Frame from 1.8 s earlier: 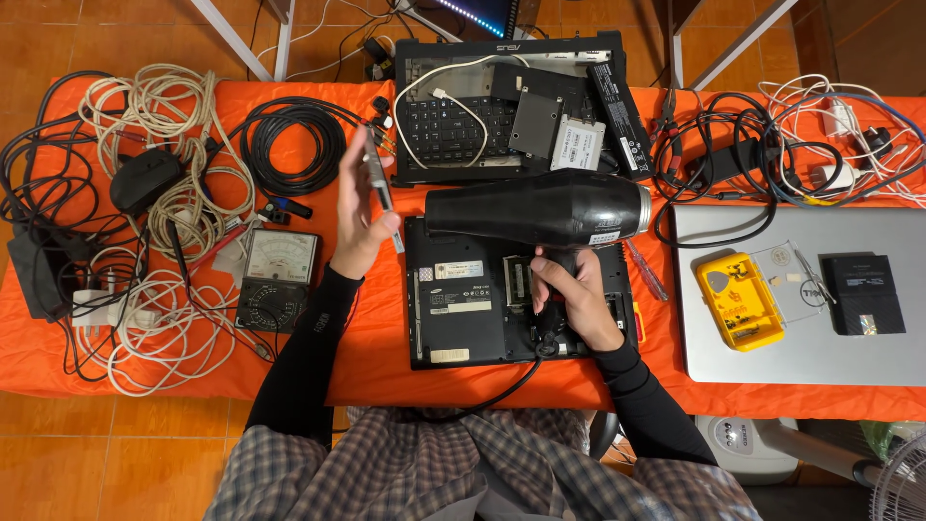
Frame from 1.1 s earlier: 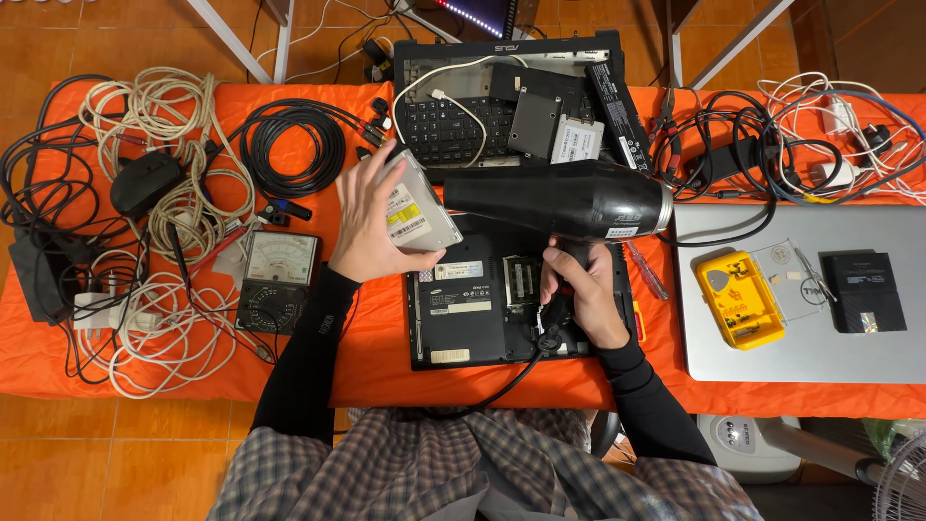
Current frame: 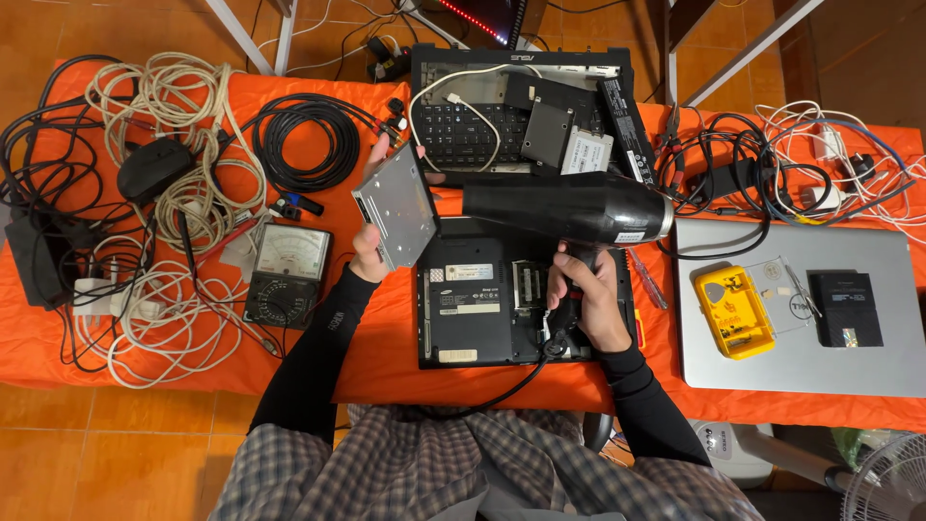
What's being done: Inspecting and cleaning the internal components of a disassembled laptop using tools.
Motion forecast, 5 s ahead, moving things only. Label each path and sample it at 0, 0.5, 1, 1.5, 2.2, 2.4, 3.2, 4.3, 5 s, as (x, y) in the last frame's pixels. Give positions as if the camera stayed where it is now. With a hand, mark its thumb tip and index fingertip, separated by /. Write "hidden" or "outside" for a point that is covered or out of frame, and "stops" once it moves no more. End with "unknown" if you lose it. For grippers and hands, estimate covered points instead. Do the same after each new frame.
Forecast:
silver laptop optical drive: (398, 205) (381, 192) (380, 182) (380, 179) (382, 178) (384, 178) (380, 175) (375, 170) (369, 167)
left hand: (372, 228)/(385, 139) (323, 186)/(375, 136) (326, 182)/(358, 136) (329, 182)/(355, 129) (337, 183)/(367, 137) (338, 181)/(366, 137) (336, 174)/(365, 134) (326, 170)/(362, 131) (311, 168)/(363, 132)

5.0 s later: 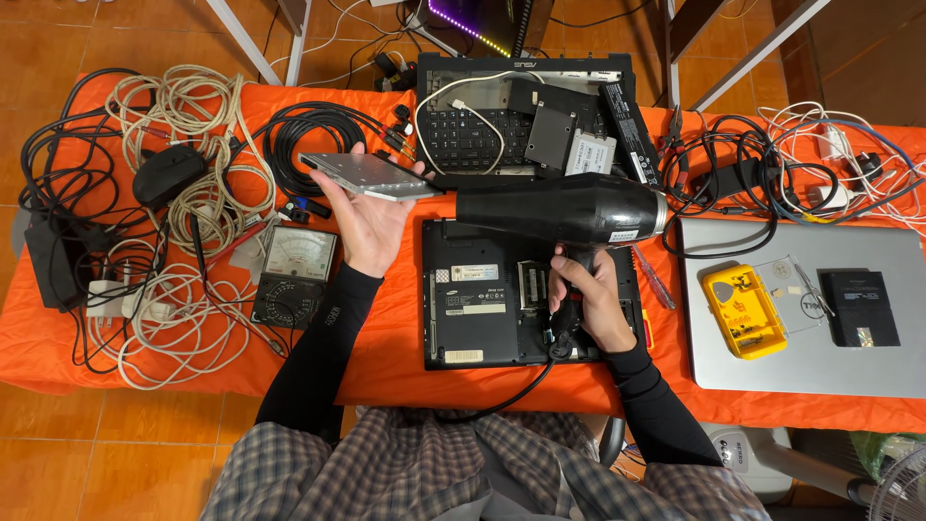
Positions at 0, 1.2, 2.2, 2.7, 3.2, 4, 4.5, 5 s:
silver laptop optical drive: (369, 175) (389, 154) (431, 156) (448, 160) (466, 166) (455, 164) (437, 167) (437, 160)
black hair dryer: (569, 211) (568, 212) (585, 207) (610, 203) (613, 204) (583, 214) stops
left hand: (312, 176)/(363, 141) (365, 165)/(376, 146) (434, 210)/(397, 144) (436, 206)/(432, 158) (425, 222)/(452, 166) (439, 214)/(441, 167) (437, 209)/(421, 160) (438, 209)/(426, 168)
right hand: (559, 260)/(555, 257) (558, 261)/(554, 256) (570, 252)/(566, 249) (591, 246)/(585, 244) (592, 248)/(586, 246) (569, 261)/(565, 253) stops

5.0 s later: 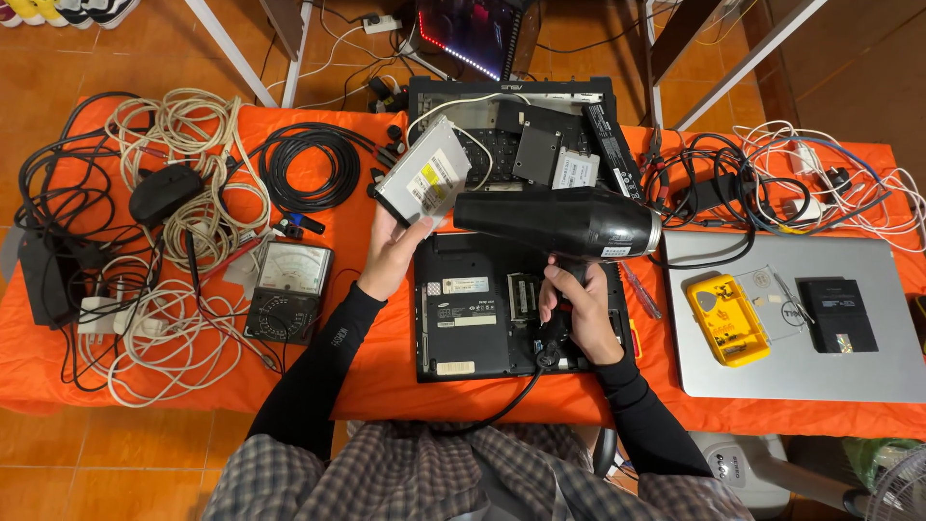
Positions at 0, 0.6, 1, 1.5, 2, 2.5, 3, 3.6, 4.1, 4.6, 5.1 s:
black hair dryer: (564, 224) (553, 225) (545, 229) (543, 229) (544, 228) (547, 228) (547, 228) (545, 229) (549, 227) (565, 218) (585, 214)
left hand: (426, 224)/(414, 184) (422, 226)/(411, 186) (415, 226)/(402, 183) (415, 229)/(395, 183) (415, 229)/(397, 188) (416, 228)/(399, 190) (415, 230)/(398, 187) (421, 235)/(380, 172) (416, 231)/(397, 180) (410, 218)/(399, 178) (410, 213)/(420, 192)
right hand: (552, 269)/(548, 265) (543, 273)/(540, 268) (538, 277)/(532, 275) (537, 276)/(530, 273) (538, 276)/(532, 273) (540, 276)/(535, 272) (540, 276)/(535, 272) (539, 277)/(533, 273) (541, 275)/(536, 272) (553, 266)/(548, 263) (569, 257)/(562, 254)

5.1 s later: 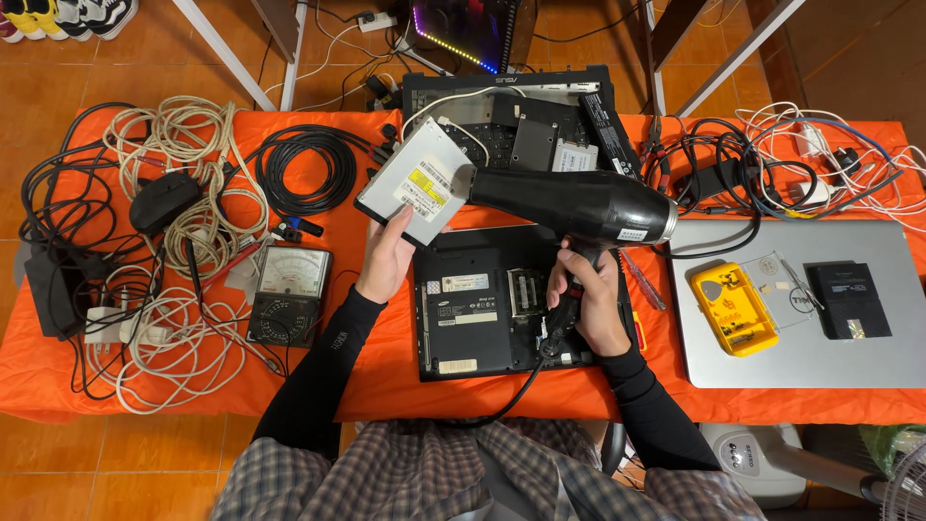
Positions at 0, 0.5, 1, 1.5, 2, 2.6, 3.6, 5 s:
silver laptop optical drive: (417, 181) (414, 184) (413, 183) (425, 190) (347, 180) (376, 220) (369, 219) (353, 194)
black hair dryer: (580, 207) (585, 204) (591, 203) (593, 201) (590, 201) (583, 200) (570, 207) (554, 212)
left hand: (405, 213)/(414, 191) (400, 205)/(409, 187) (398, 203)/(407, 185) (406, 203)/(402, 191) (336, 186)/(343, 160) (316, 189)/(397, 175) (303, 189)/(390, 169) (288, 213)/(327, 158)
right hand: (566, 251)/(558, 248) (570, 248)/(562, 244) (575, 246)/(565, 243) (576, 245)/(567, 242) (573, 244)/(564, 241) (568, 244)/(562, 241) (558, 251)/(552, 248) (546, 262)/(541, 256)

